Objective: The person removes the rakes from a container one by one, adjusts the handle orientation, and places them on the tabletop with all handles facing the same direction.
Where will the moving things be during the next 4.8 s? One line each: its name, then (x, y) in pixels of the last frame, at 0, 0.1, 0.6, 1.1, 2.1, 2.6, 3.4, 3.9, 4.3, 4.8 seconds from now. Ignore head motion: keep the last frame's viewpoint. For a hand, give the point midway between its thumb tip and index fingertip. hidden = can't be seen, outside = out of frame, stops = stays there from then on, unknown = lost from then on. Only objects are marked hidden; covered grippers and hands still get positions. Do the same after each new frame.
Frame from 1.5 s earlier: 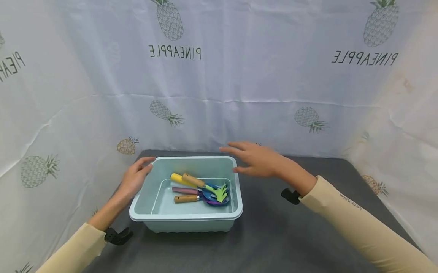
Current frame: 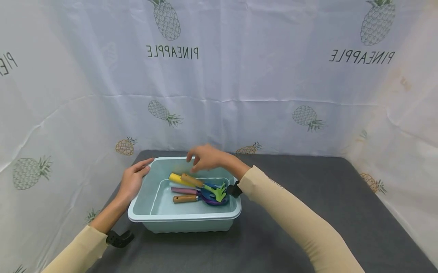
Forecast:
green rake with wooden handle: (204, 186) (204, 186) (204, 186) (204, 185) (203, 185) (199, 177) (218, 157) (245, 156) (261, 163) (267, 176)
right hand: (187, 169) (187, 171) (188, 177) (194, 185) (194, 185) (190, 179) (210, 159) (240, 157) (256, 162) (262, 176)

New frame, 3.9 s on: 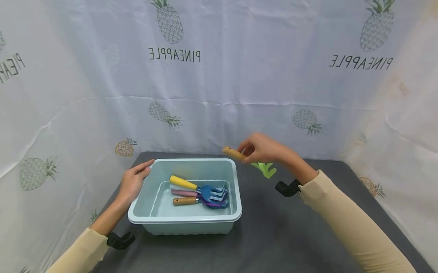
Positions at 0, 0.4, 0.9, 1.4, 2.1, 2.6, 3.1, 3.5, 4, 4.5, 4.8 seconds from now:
green rake with wooden handle: (249, 161) (264, 167) (269, 179) (271, 184) stops
right hand: (241, 160) (256, 165) (262, 178) (265, 185) (265, 187) (265, 188) (263, 183) (256, 169) (236, 163) (206, 162) (193, 164)

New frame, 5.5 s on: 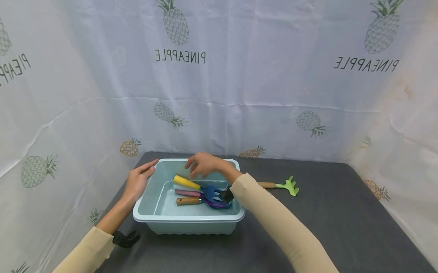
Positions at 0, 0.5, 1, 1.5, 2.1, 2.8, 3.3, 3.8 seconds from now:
blue rake with yellow handle: (202, 188) (202, 188) (202, 188) (201, 189) (201, 188) (200, 183) (202, 181) (206, 177)

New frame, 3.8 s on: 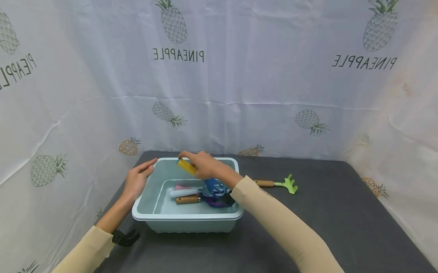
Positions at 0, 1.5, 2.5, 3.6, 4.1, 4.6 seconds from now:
blue rake with yellow handle: (205, 176) (211, 155) (262, 157) (291, 182) (295, 199) (289, 203)
right hand: (185, 167) (192, 141) (241, 143) (274, 174) (275, 191) (269, 200)

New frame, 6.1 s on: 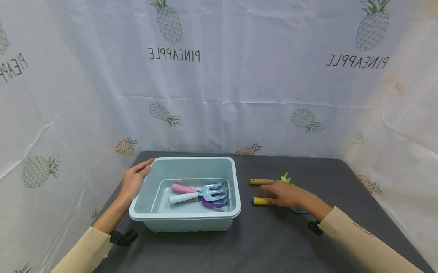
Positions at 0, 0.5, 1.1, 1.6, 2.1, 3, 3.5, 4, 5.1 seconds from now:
right hand: (263, 201) (259, 184) (240, 169) (212, 169) (193, 172) (182, 183) (180, 189) (181, 190) (181, 200)

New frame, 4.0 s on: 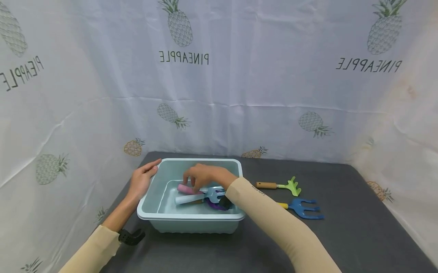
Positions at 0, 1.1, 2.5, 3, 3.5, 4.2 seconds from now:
pale blue rake: (204, 196) (203, 196) (201, 190) (198, 187) (194, 181) (193, 166)
right hand: (188, 191) (188, 201) (185, 192) (181, 188) (177, 181) (177, 166)

